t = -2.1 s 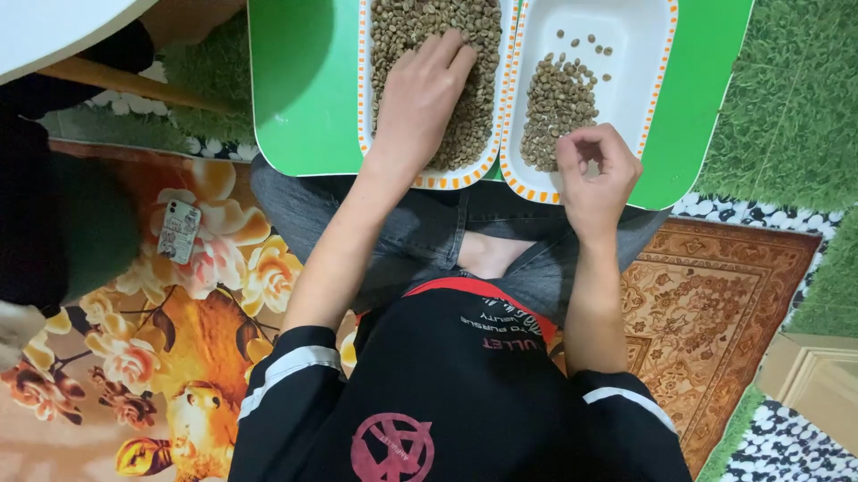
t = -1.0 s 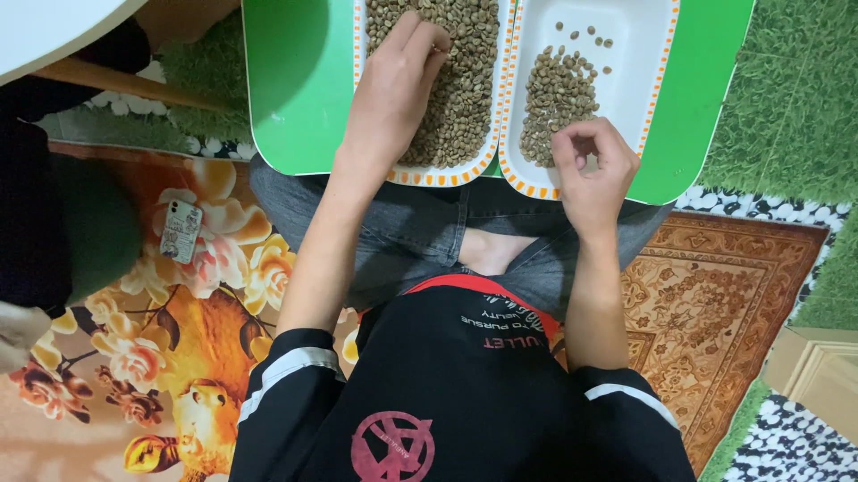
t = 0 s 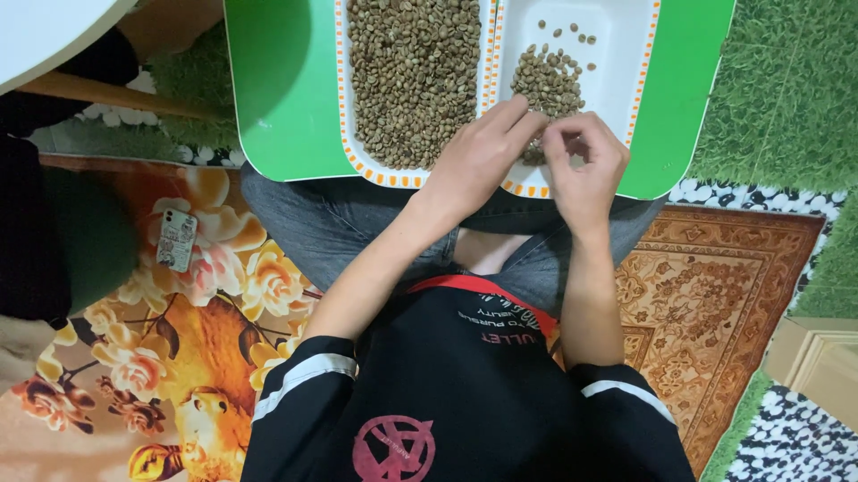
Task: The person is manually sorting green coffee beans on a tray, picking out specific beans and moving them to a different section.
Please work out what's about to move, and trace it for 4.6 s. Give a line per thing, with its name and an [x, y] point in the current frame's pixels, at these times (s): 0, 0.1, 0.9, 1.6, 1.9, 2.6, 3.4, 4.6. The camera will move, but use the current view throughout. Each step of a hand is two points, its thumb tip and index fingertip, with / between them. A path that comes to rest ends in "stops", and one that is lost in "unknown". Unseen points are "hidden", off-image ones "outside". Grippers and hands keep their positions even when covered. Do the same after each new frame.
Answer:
green coffee bean: hidden hidden hidden hidden hidden [522, 140] [533, 127] hidden
left hand: [536, 124]/[539, 129] [537, 121]/[539, 129] [561, 96]/[564, 87] [423, 92]/[427, 61] [430, 85]/[432, 68] [518, 146]/[520, 138] [483, 192]/[492, 184] [434, 182]/[433, 175]
right hand: [549, 124]/[548, 136] [555, 120]/[555, 133] [576, 125]/[580, 130] [571, 129]/[574, 133] [568, 130]/[572, 133] [517, 139]/[524, 131] [533, 125]/[534, 134] [545, 118]/[539, 121]

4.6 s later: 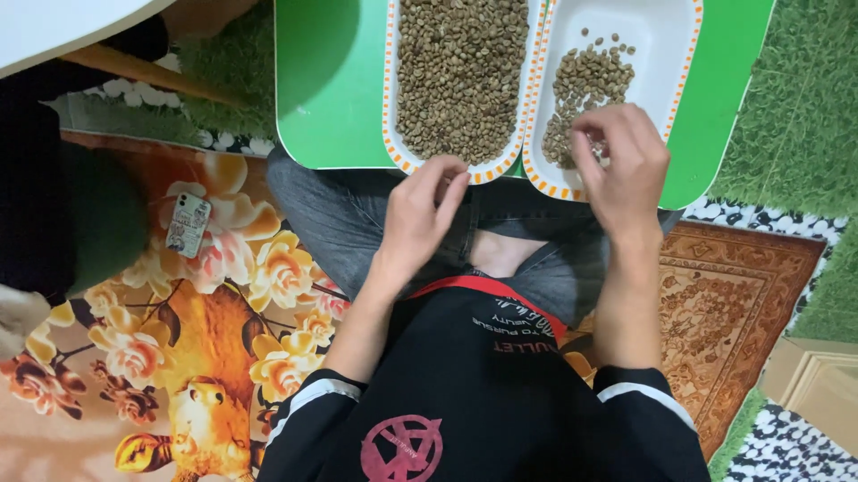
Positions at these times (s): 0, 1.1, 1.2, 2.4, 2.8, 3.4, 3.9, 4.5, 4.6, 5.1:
green coffee bean: hidden hidden hidden [520, 184] [566, 164] hidden hidden hidden hidden hidden
green coffee bean: hidden hidden hidden hidden hidden hidden hidden [489, 146] [495, 146] [543, 163]
left hand: [466, 180]/[465, 172] [437, 181]/[434, 174] [437, 181]/[435, 172] [517, 185]/[526, 180] [554, 165]/[548, 170] [514, 235]/[506, 232] [493, 238]/[487, 236] [490, 231]/[484, 229] [489, 228]/[484, 224] [533, 165]/[550, 159]
right hand: [581, 121]/[576, 123] [436, 73]/[441, 71] [436, 73]/[440, 70] [521, 189]/[525, 183] [575, 169]/[571, 164] [569, 128]/[576, 127] [493, 152]/[489, 142] [496, 146]/[495, 140] [500, 147]/[499, 144] [540, 163]/[542, 158]

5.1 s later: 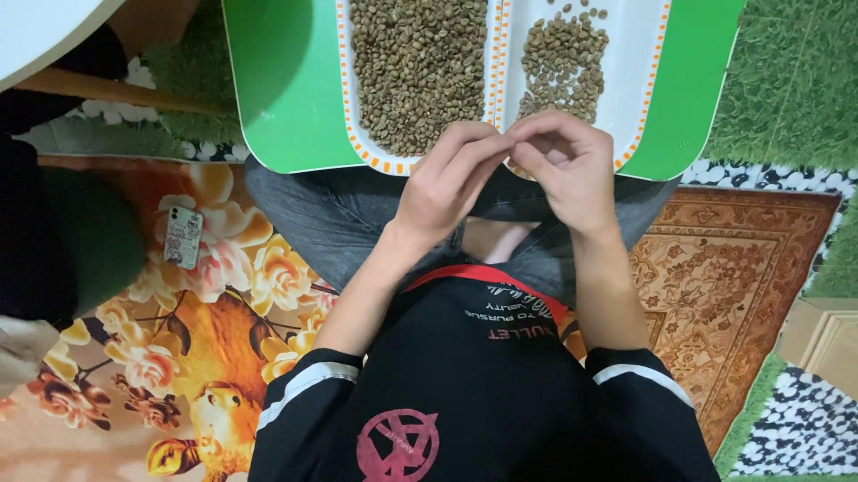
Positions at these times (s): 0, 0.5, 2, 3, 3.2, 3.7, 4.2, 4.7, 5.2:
green coffee bean: [512, 142] [545, 143] hidden hidden hidden hidden hidden hidden hidden
left hand: [498, 146]/[515, 137] [542, 145]/[555, 133] [439, 142]/[435, 134] [439, 130]/[436, 131] [438, 133]/[435, 131] [446, 132]/[435, 136] [475, 173]/[475, 168] [375, 120]/[370, 125] [397, 114]/[391, 104]
right hand: [512, 143]/[514, 137] [546, 140]/[548, 138] [469, 142]/[476, 123] [465, 126]/[473, 127] [501, 130]/[507, 130] [581, 47]/[591, 46] [473, 177]/[477, 180] [527, 95]/[559, 64] [423, 103]/[427, 94]

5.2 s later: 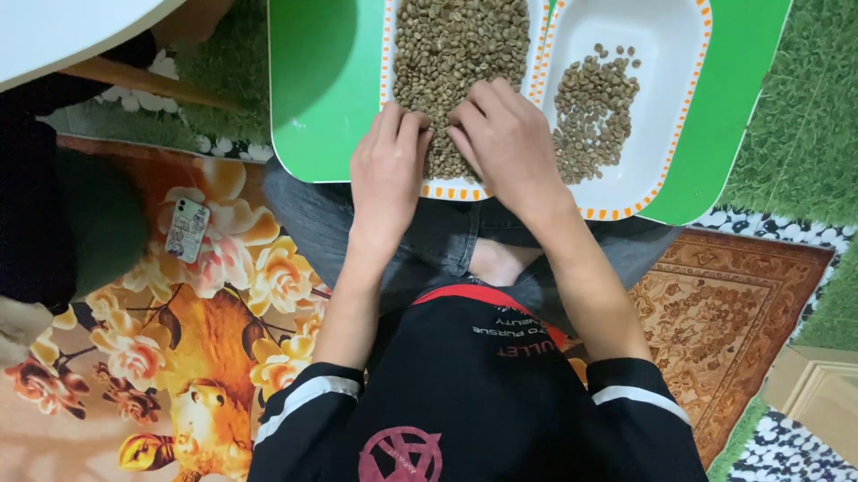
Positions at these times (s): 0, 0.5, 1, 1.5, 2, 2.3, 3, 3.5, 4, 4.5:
green coffee bean: hidden hidden [477, 185] [522, 181] hidden hidden hidden hidden hidden hidden
left hand: [426, 135]/[422, 126] [464, 159]/[460, 159] [476, 185]/[475, 182] [514, 176]/[516, 179] [426, 89]/[423, 74] [424, 85]/[423, 76] [509, 159]/[517, 157] [507, 168]/[518, 171] [485, 168]/[482, 164] [510, 184]/[513, 178]
right hand: [453, 127]/[458, 119] [489, 150]/[489, 155] [539, 146]/[547, 140] [523, 181]/[525, 182] [593, 110]/[611, 114] [574, 135]/[586, 139] [514, 157]/[513, 163] [513, 170]/[515, 173] [597, 115]/[604, 127] [509, 186]/[506, 186]

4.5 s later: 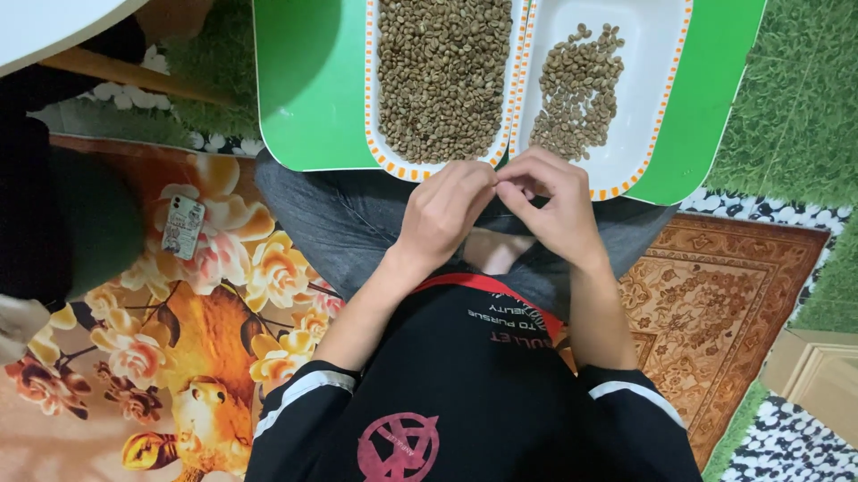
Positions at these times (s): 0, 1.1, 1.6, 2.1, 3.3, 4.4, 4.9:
left hand: [496, 177]/[498, 170] [415, 106]/[420, 91] [471, 127]/[474, 129] [526, 152]/[520, 153] [431, 96]/[424, 86] [548, 123]/[537, 138] [475, 103]/[466, 100]
right hand: [497, 180]/[494, 180] [564, 135]/[569, 135] [554, 134]/[555, 142] [530, 154]/[522, 166] [550, 133]/[561, 140] [548, 138]/[553, 150] [568, 135]/[576, 139]

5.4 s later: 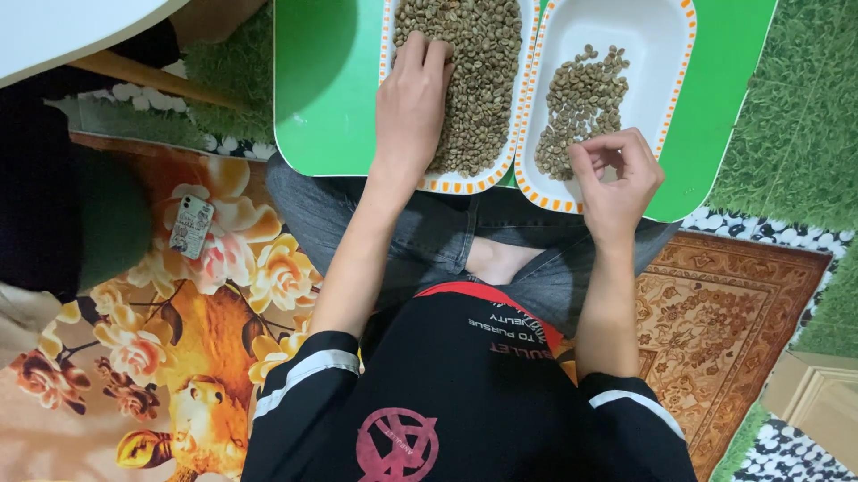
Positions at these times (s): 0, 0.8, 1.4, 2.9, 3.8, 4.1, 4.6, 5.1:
green coffee bean: hidden [521, 126] [573, 146] hidden hidden hidden hidden hidden
green coffee bean: hidden hidden hidden hidden [450, 46] [479, 76] [585, 135] hidden
left hand: [448, 68]/[445, 56] [523, 133]/[522, 126] [571, 146]/[573, 142] [440, 49]/[437, 39] [446, 53]/[446, 42] [473, 87]/[477, 75] [559, 132]/[579, 139] [552, 132]/[595, 113]
right hand: [574, 148]/[586, 152] [554, 152]/[573, 155] [566, 142]/[574, 149] [582, 143]/[587, 144] [577, 145]/[583, 146] [574, 146]/[580, 145] [579, 133]/[577, 141] [597, 130]/[600, 135]

